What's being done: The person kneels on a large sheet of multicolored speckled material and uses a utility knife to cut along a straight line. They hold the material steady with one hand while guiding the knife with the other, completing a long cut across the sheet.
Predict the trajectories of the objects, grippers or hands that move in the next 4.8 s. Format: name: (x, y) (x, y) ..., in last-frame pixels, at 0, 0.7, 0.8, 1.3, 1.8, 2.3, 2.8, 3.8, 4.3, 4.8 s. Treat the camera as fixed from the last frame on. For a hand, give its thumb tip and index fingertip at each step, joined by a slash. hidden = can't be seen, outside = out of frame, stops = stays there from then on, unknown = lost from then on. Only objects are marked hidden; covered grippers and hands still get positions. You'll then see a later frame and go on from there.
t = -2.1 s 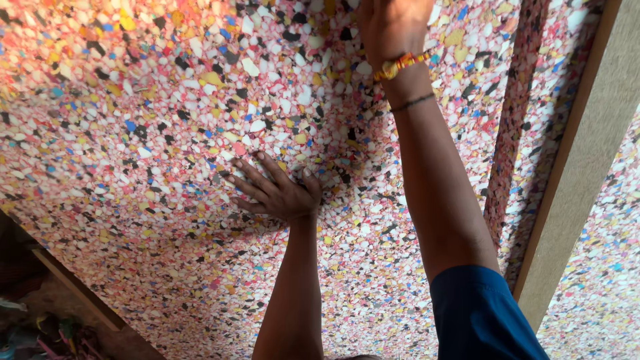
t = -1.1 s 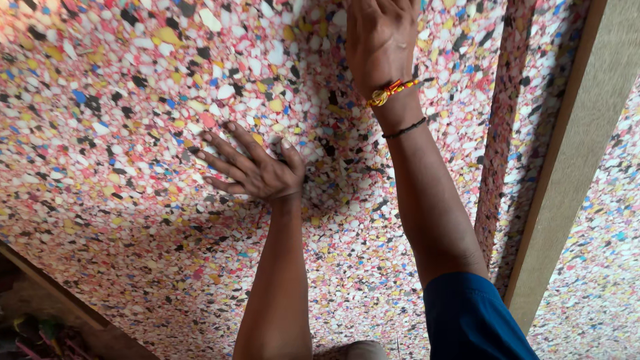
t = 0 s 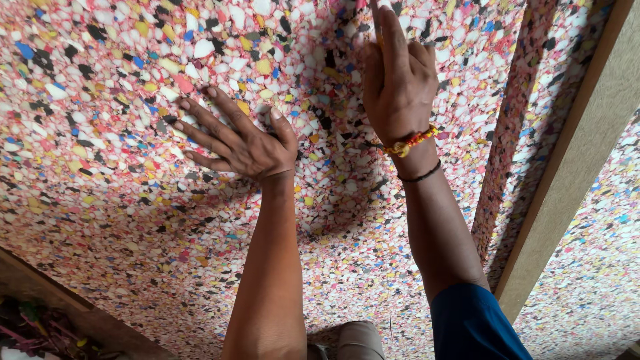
long-bladed knife: (374, 8) (371, 24) (373, 19) (372, 24) (373, 68) (375, 103) (376, 151) (380, 166) (384, 192) (383, 194)
right hand: (375, 44)/(389, 7) (369, 67)/(385, 33) (370, 77)/(387, 43) (374, 81)/(382, 48) (372, 96)/(381, 67) (375, 154)/(383, 131) (380, 201)/(387, 182) (386, 211)/(389, 197) (388, 224)/(392, 208) (388, 234)/(392, 219)

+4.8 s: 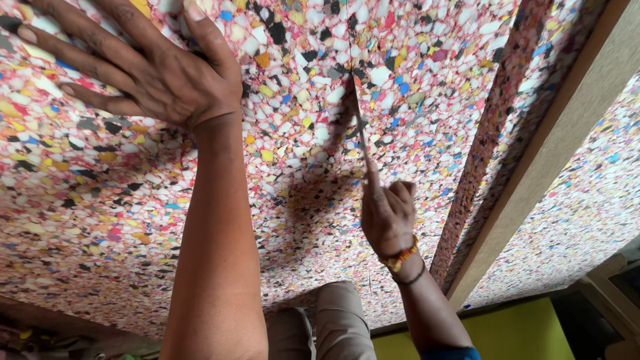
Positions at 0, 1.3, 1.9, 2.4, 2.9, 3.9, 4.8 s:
long-bladed knife: (363, 140) (368, 167) (370, 170) (367, 175) (369, 185) (415, 203) hidden
left hand: (182, 6)/outside (187, 11)/(93, 2) (187, 12)/(97, 4) (199, 18)/(114, 17) unknown
right hand: (369, 189)/(374, 170) (370, 206)/(377, 185) (372, 207)/(378, 188) (371, 215)/(377, 196) (369, 210)/(374, 192) (403, 261)/(423, 254) unknown

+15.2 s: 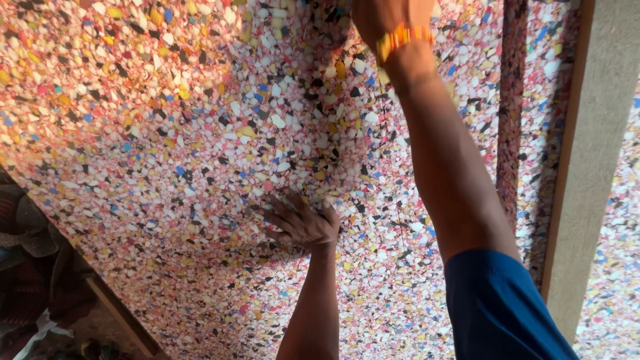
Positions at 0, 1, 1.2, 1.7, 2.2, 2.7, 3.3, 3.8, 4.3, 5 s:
long-bladed knife: hidden (373, 64) (375, 77) (380, 105) (385, 147) (387, 171) (380, 167) stops
left hand: (325, 199)/(284, 189) (320, 200)/(283, 188) (319, 201)/(281, 188) (320, 202)/(281, 188) (318, 198)/(280, 186) (318, 198)/(280, 188) (315, 196)/(278, 186) (308, 192)/(273, 183) (316, 192)/(277, 186) (399, 286)/(393, 251)
right hand: outside/(380, 6) (377, 72)/(387, 85) (381, 81)/(384, 81) (385, 127)/(393, 144) (392, 178)/(400, 193) (400, 220)/(421, 217) (448, 279)/(464, 260) (445, 276)/(461, 255) stops

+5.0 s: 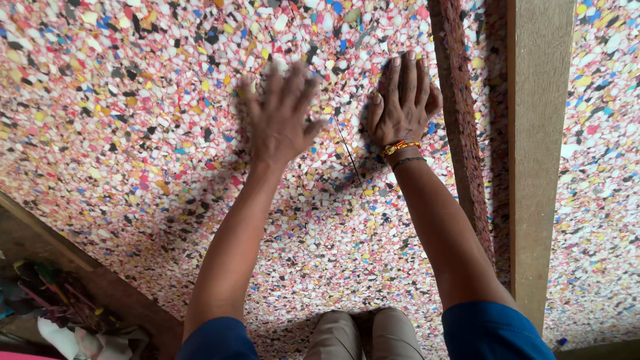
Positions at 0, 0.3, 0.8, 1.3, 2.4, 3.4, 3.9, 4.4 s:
left hand: (324, 123)/(311, 79) (338, 107)/(316, 59) (282, 87)/(218, 64) (312, 144)/(225, 98) (312, 140)/(231, 101) (310, 140)/(228, 100) (298, 141)/(222, 97) (293, 140)/(222, 94)
right hand: (380, 92)/(398, 58) (381, 92)/(399, 57) (380, 93)/(398, 58) (379, 94)/(398, 59) outside unknown

